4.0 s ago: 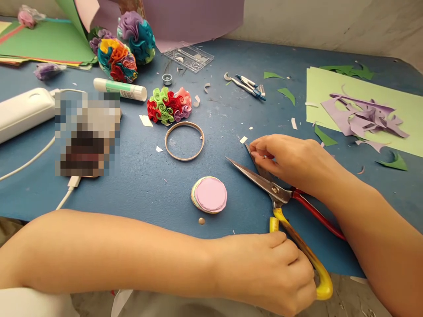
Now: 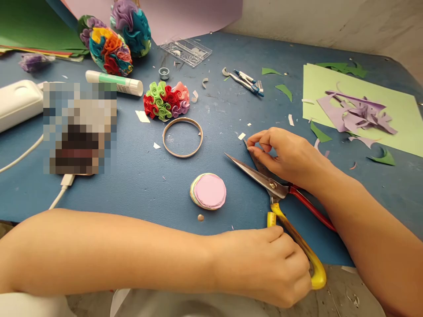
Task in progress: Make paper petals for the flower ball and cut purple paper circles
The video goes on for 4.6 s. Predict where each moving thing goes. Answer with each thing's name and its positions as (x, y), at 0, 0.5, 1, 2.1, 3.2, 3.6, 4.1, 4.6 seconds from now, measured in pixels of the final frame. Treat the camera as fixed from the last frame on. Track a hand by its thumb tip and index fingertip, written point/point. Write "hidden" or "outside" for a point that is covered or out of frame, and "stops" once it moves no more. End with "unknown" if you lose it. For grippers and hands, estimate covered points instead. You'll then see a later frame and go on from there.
left hand: (302, 269)/(294, 259) (304, 270)/(288, 264) (307, 273)/(281, 269) (309, 273)/(281, 269) (306, 273)/(282, 269) (303, 273)/(280, 269) (306, 274)/(284, 271) (309, 279)/(283, 271)
right hand: (253, 147)/(267, 151) (253, 149)/(265, 147) (254, 147)/(270, 145) (254, 149)/(265, 153) (254, 149)/(264, 154) (262, 140)/(276, 144) (264, 142)/(275, 148) (271, 134)/(287, 135)

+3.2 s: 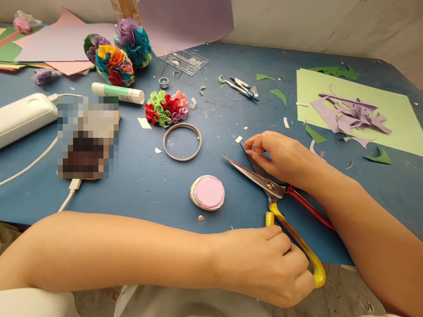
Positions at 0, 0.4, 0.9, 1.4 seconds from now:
right hand: (250, 151)/(260, 155) (258, 143)/(271, 146) (259, 144)/(270, 149) (266, 136)/(280, 137)

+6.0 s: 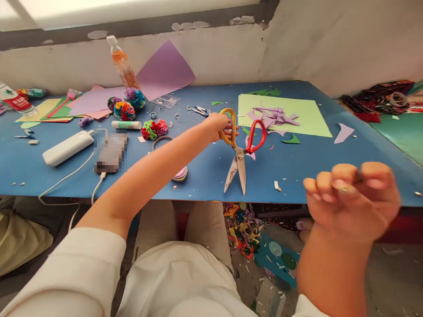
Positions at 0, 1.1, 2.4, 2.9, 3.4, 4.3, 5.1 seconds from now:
right hand: (329, 182)/(366, 189) (232, 177)/(241, 179) (230, 175)/(243, 176) unknown

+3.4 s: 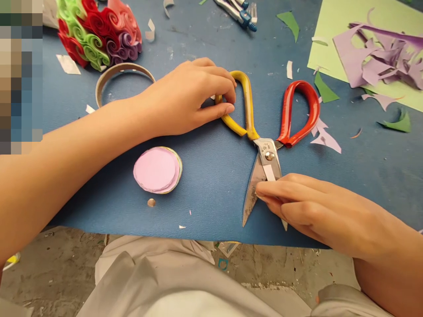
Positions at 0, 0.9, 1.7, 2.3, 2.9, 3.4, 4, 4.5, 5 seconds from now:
left hand: (231, 109)/(231, 111) (232, 109)/(229, 106) (232, 109)/(230, 109) (232, 108)/(231, 108) (232, 109)/(230, 108) (230, 108)/(231, 108) (305, 181)/(312, 171) (316, 188)/(314, 182) (299, 190)/(313, 194)
right hand: (279, 201)/(281, 221) (270, 193)/(302, 215) (271, 196)/(281, 216) (261, 212)/(286, 233) (261, 211)/(278, 218) (262, 209)/(284, 217) (363, 172)/(316, 208) (324, 179)/(293, 209) (312, 199)/(297, 214)

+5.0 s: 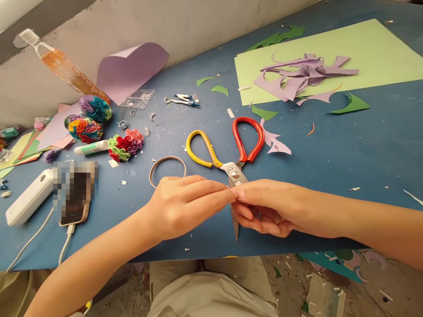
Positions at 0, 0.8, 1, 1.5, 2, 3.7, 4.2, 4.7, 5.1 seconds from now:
left hand: (224, 196)/(234, 196) (225, 209)/(223, 209) (290, 316)/(264, 295) (269, 235)/(276, 227) (236, 283)/(234, 275) unknown
right hand: (226, 199)/(246, 213) (258, 124)/(265, 134) (271, 115)/(276, 127) (330, 88)/(313, 116) (305, 88)/(306, 107) unknown

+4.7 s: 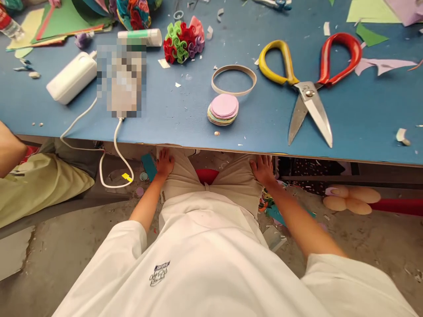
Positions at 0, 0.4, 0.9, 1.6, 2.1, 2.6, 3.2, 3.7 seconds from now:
left hand: (173, 156)/(169, 151) (171, 162)/(164, 154) (194, 212)/(192, 215) (213, 199)/(208, 201) (210, 198)/(208, 196) (208, 189)/(207, 190) (207, 195)/(203, 191) (199, 194)/(196, 198)
right hand: (247, 165)/(250, 158) (250, 164)/(253, 156) (232, 226)/(223, 222) (214, 201)/(213, 200) unknown

